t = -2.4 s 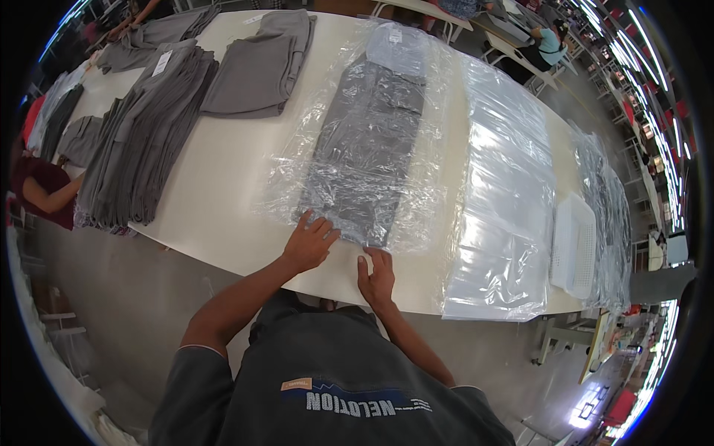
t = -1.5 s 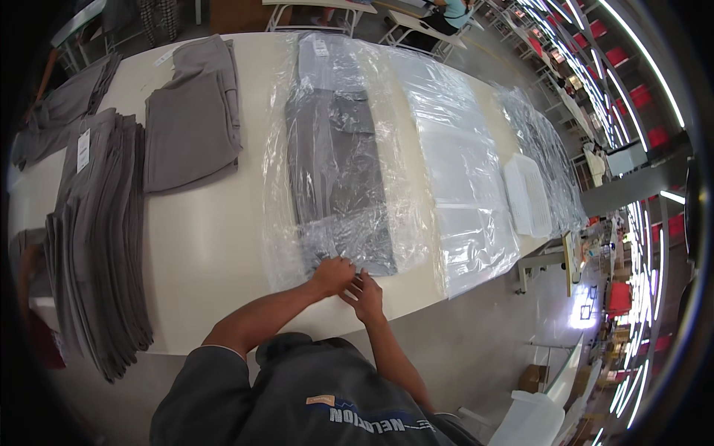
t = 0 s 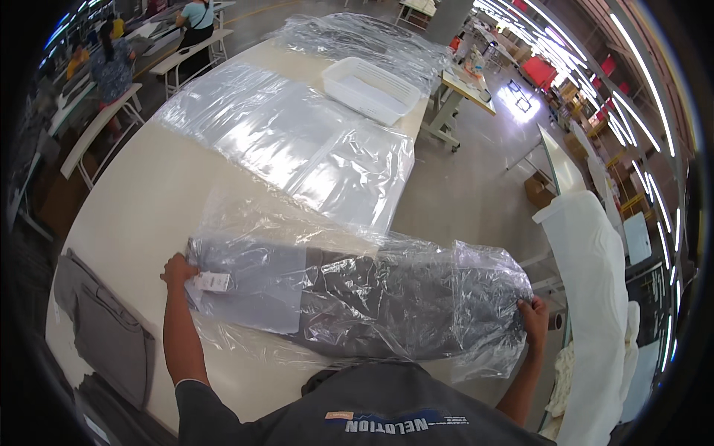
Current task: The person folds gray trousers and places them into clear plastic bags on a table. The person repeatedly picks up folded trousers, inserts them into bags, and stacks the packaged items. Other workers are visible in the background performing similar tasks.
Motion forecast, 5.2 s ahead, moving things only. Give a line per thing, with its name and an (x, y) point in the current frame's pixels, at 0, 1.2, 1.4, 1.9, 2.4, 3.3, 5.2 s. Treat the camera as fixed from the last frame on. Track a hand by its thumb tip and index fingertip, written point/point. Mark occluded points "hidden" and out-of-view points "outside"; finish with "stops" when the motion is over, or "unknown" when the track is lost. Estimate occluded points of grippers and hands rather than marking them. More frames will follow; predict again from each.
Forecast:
gray trousers packed in a clear bag: (357, 299) (471, 131) (481, 108) (472, 59) (402, 27) (378, 47) (358, 45)
left hand: (197, 274)/(182, 262) (370, 72)/(362, 62) (411, 64)/(405, 56) (407, 53)/(403, 49) (327, 2)/outside (347, 40)/(337, 32) (469, 263)/(470, 264)
right hand: (521, 304)/(519, 302) (561, 201)/(560, 201) (570, 192)/(569, 194) (548, 111)/(548, 116) (472, 55)/(472, 56) (433, 81)/(433, 84) (405, 216)/(405, 214)

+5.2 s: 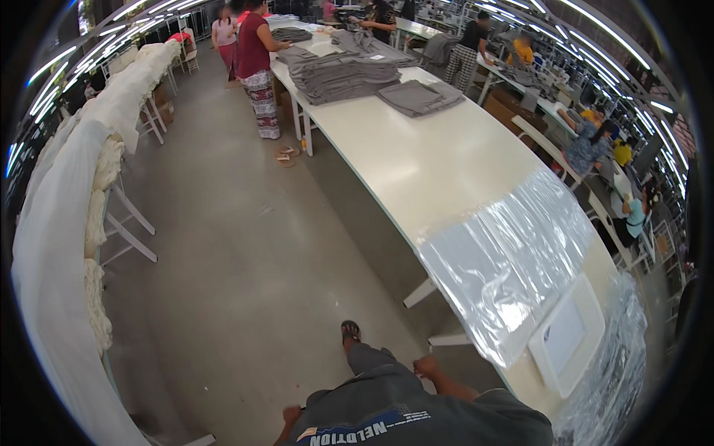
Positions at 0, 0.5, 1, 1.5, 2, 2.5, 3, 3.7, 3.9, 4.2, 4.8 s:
folded gray trousers with tag: (340, 67) (340, 67) (340, 67) (340, 67) (336, 71) (333, 66) (326, 74) (342, 108) (365, 129) (418, 143) (433, 186)
left hand: (304, 404)/(301, 407) (279, 336)/(281, 343) (252, 155)/(252, 159) (298, 79)/(297, 84) (298, 70)/(298, 74) (298, 67)/(304, 67) (325, 73)/(334, 78) (363, 80)/(374, 86) (399, 96)/(409, 104) (457, 104)/(464, 114) (480, 165)/(486, 158)
right hand: (413, 364)/(415, 367) (351, 245)/(357, 253) (312, 179)/(312, 187) (295, 93)/(294, 98) (296, 78)/(294, 84) (312, 62)/(318, 67) (303, 39)/(315, 45) (298, 78)/(328, 86) (311, 96)/(338, 112) (352, 126)/(369, 145) (421, 208)/(432, 219)

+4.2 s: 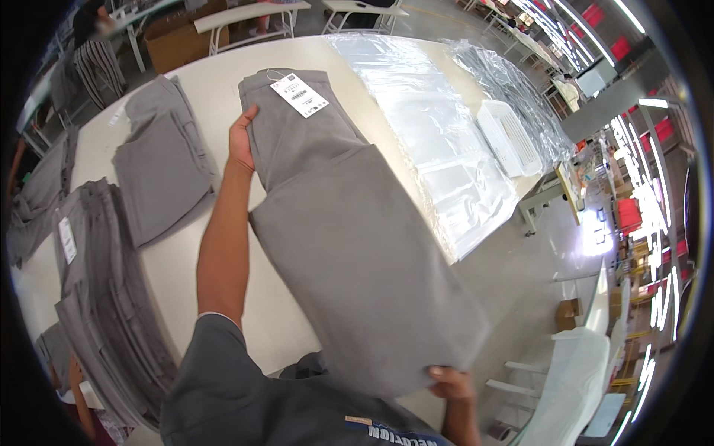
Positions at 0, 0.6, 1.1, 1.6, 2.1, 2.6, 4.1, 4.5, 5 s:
folded gray trousers with tag: (346, 234) (321, 206) stops
left hand: (255, 109)/(276, 108) (324, 127)/(313, 110) (319, 143)/(310, 130) (287, 251)/(267, 253) (308, 269)/(298, 276) (315, 282)/(302, 286) (323, 299)/(310, 301) (321, 300)/(299, 296) (316, 291)/(292, 284)
right hand: (428, 367)/(425, 333) (408, 248)/(422, 238) (398, 239)/(417, 228) (388, 232)/(402, 225) (372, 235)/(382, 221) (382, 249)/(393, 234) (443, 218)/(449, 201) (449, 216)/(448, 205) (475, 178)/(473, 181)

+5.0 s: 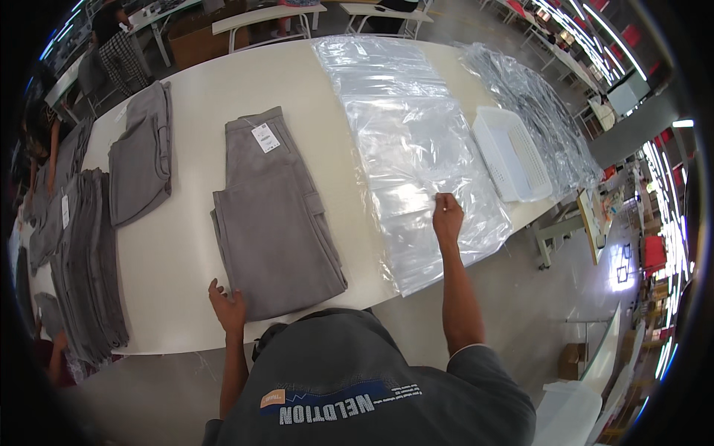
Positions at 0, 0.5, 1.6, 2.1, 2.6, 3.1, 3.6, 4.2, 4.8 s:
clear plastic bag: (411, 156) (416, 159) (387, 154) (349, 154) (319, 170) (325, 169) (340, 163) (345, 160) (339, 153)
left hand: (236, 290)/(215, 278) (348, 255)/(334, 218) (304, 272)/(299, 236) (294, 255)/(293, 243) (324, 263)/(320, 258) (343, 247)/(332, 247) (344, 241)/(343, 245) (330, 216)/(330, 229) (270, 148)/(270, 156)
right hand: (440, 197)/(439, 200) (427, 159)/(420, 170) (335, 253)/(337, 239) (346, 248)/(353, 239) (376, 234)/(386, 227) (351, 255)/(344, 238) (356, 240)/(351, 233) (354, 253)/(355, 252) (363, 279)/(366, 271)

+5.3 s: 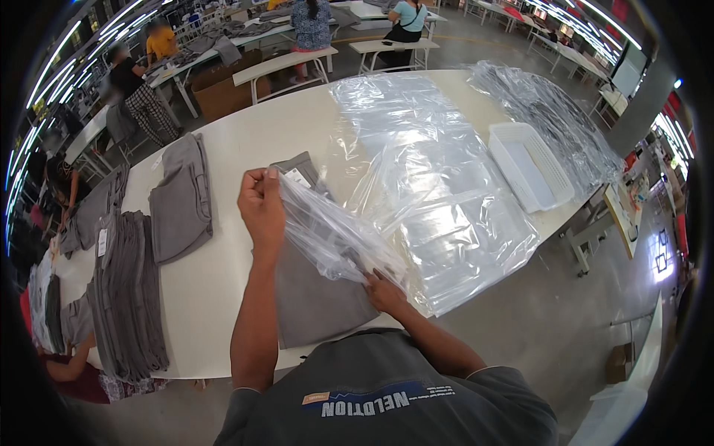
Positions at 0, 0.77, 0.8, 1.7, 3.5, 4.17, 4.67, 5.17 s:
clear plastic bag: (385, 201) (380, 213) (379, 214) (373, 243) (294, 108) (236, 78) (202, 90) (254, 118)
left hand: (271, 168)/(273, 177) (333, 185)/(322, 178) (349, 209)/(340, 202) (285, 304)/(283, 295) (221, 221)/(213, 222) (204, 201)/(197, 203) (143, 117)/(137, 119) (223, 186)/(223, 184)
right hand: (368, 285)/(369, 270) (345, 273)/(339, 252) (341, 278)/(333, 257) (430, 286)/(438, 257) (328, 171)/(337, 160) (314, 150)/(327, 144) (288, 33)/(287, 19) (326, 129)/(324, 127)

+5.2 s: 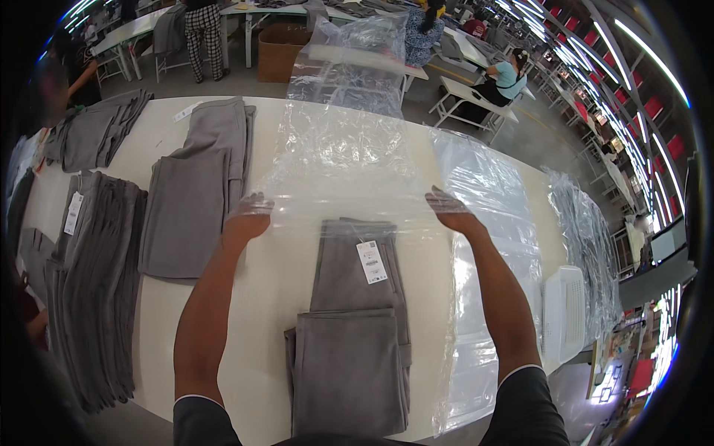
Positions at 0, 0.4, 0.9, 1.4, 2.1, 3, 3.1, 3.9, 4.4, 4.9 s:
clear plastic bag: (348, 139) (352, 154) (348, 155) (351, 168) (351, 179) (356, 288) (359, 288) (366, 305) (374, 314) (373, 307)
left hand: (265, 210)/(265, 204) (289, 202)/(272, 184) (294, 187)/(279, 164) (299, 199)/(284, 159) (298, 232)/(280, 185) (297, 445)/(287, 429) (297, 444)/(287, 431) (293, 421)/(265, 400) (282, 395)/(300, 377) (346, 366)/(353, 348)
right hand: (430, 207)/(424, 198) (426, 198)/(431, 189) (398, 192)/(412, 177) (399, 196)/(413, 181) (406, 223)/(418, 207) (403, 427)/(410, 416) (400, 432)/(408, 422) (379, 411)/(412, 391) (359, 390)/(366, 379) (356, 368)/(372, 343)

